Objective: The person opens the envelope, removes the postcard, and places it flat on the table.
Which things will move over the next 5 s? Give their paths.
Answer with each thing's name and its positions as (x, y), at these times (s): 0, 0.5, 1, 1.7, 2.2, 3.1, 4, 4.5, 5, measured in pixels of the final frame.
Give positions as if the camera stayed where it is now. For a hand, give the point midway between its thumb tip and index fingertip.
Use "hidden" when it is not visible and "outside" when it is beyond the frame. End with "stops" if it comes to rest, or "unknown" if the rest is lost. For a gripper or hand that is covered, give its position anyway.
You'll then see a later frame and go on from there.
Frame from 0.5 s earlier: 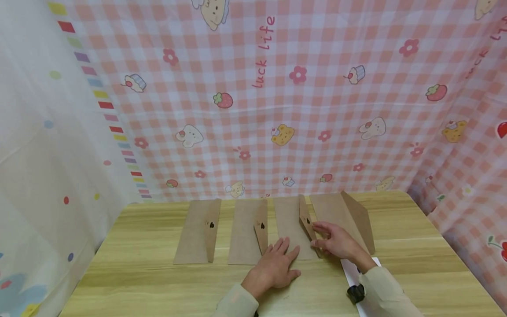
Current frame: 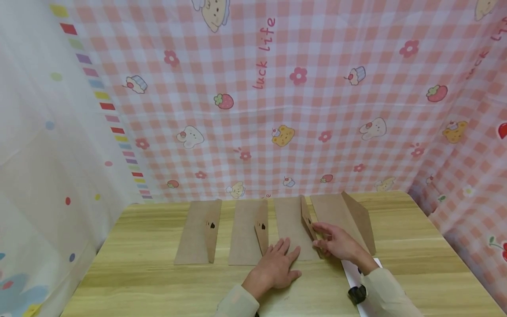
right hand: (308, 229) (310, 226) (316, 228) (321, 229) (321, 231) (315, 226) (311, 217) stops

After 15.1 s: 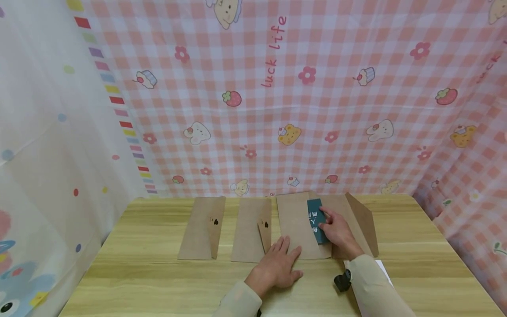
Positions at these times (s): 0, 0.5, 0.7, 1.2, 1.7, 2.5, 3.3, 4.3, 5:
dark green postcard with white Chinese text: (316, 222) (317, 221) (318, 221) (318, 220) (319, 219) (322, 220) (325, 220) (329, 222) (331, 222)
right hand: (316, 213) (317, 212) (318, 212) (320, 211) (321, 210) (326, 210) (329, 211) (334, 213) (336, 213)

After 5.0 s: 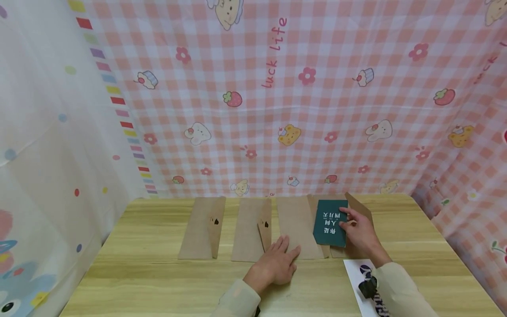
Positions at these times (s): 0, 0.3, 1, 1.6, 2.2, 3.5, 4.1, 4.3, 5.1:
dark green postcard with white Chinese text: (330, 222) (331, 221) (335, 222) (337, 224) (337, 229) (341, 242) (339, 256) (337, 260) (331, 276)
right hand: (335, 213) (336, 212) (341, 212) (342, 214) (342, 217) (344, 227) (340, 237) (337, 241) (330, 254)

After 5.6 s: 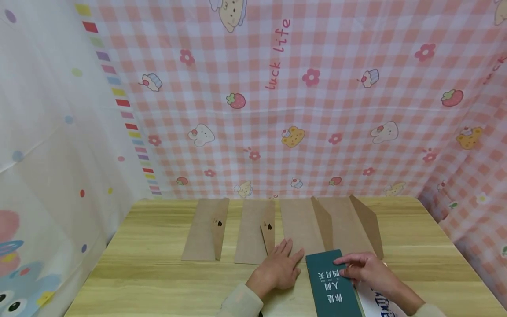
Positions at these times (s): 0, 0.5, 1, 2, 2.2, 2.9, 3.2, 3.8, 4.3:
dark green postcard with white Chinese text: (332, 284) (330, 288) (329, 292) (329, 295) stops
right hand: (331, 262) (329, 266) (327, 266) (326, 269) stops

